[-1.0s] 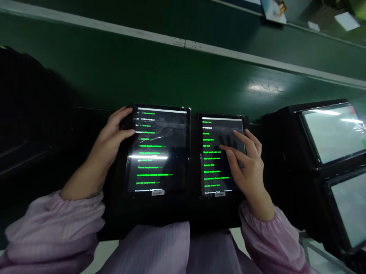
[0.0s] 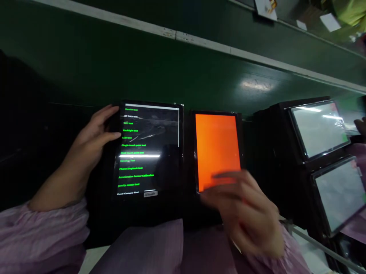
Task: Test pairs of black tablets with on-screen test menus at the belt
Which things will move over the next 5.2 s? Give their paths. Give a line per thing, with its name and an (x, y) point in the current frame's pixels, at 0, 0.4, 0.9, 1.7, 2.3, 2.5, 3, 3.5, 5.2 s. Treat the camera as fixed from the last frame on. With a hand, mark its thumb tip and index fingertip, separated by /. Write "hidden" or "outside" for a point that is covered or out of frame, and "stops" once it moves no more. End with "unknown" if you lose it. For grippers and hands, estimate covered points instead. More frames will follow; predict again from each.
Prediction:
left hand: (119, 136)/(117, 108) (120, 133)/(117, 108) (117, 129)/(115, 111) (116, 129)/(116, 115) (118, 120)/(118, 110) stops
right hand: (217, 201)/(201, 202) (221, 173)/(214, 169) (225, 193)/(217, 183) (200, 175)/(195, 169) (228, 144)/(221, 144) (227, 141)/(220, 136) (230, 133)/(220, 126) (224, 137)/(215, 133) unknown

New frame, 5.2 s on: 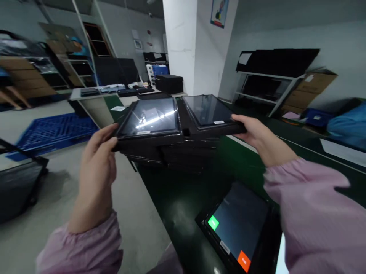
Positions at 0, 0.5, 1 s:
black tray with two tablets: (180, 118) (231, 190) outside

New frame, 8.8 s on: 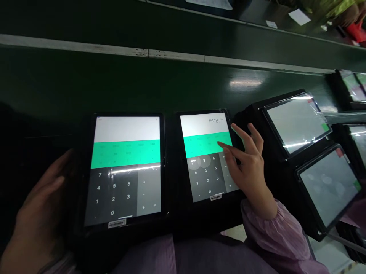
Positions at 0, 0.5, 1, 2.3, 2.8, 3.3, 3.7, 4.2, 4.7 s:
right hand: (229, 148)/(217, 144) (208, 155)/(198, 150) (143, 156)/(142, 151) (145, 157)/(141, 150) (194, 142)/(190, 133) (213, 152)/(203, 143) (216, 160)/(219, 178) (207, 163)/(208, 180) (211, 145)/(219, 165)

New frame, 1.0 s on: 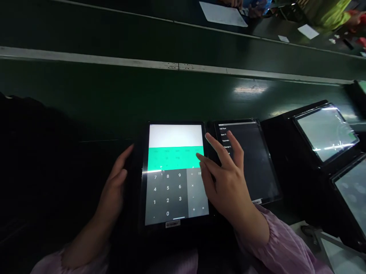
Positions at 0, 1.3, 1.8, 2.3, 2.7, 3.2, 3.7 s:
left hand: (130, 163)/(134, 146) (145, 171)/(132, 145) (138, 163)/(130, 141) (156, 137)/(146, 116) (151, 136)/(145, 118) (145, 134)/(146, 119) (151, 132)/(147, 118)
right hand: (201, 162)/(192, 158) (201, 163)/(193, 157) (241, 151)/(232, 142) (263, 161)/(249, 152) (270, 168)/(275, 185) (259, 171)/(258, 186) (262, 154)/(270, 173)

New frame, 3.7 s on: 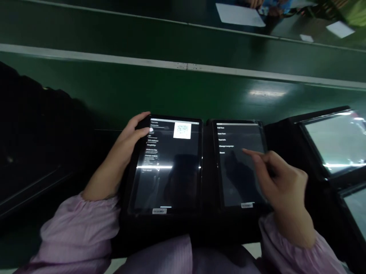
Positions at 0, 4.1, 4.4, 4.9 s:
left hand: (150, 125)/(150, 112) (115, 199)/(113, 167) (205, 132)/(193, 108) (206, 119)/(198, 108)
right hand: (254, 155)/(261, 175) (299, 194)/(326, 169) (276, 149)/(290, 122) (276, 146)/(305, 118)

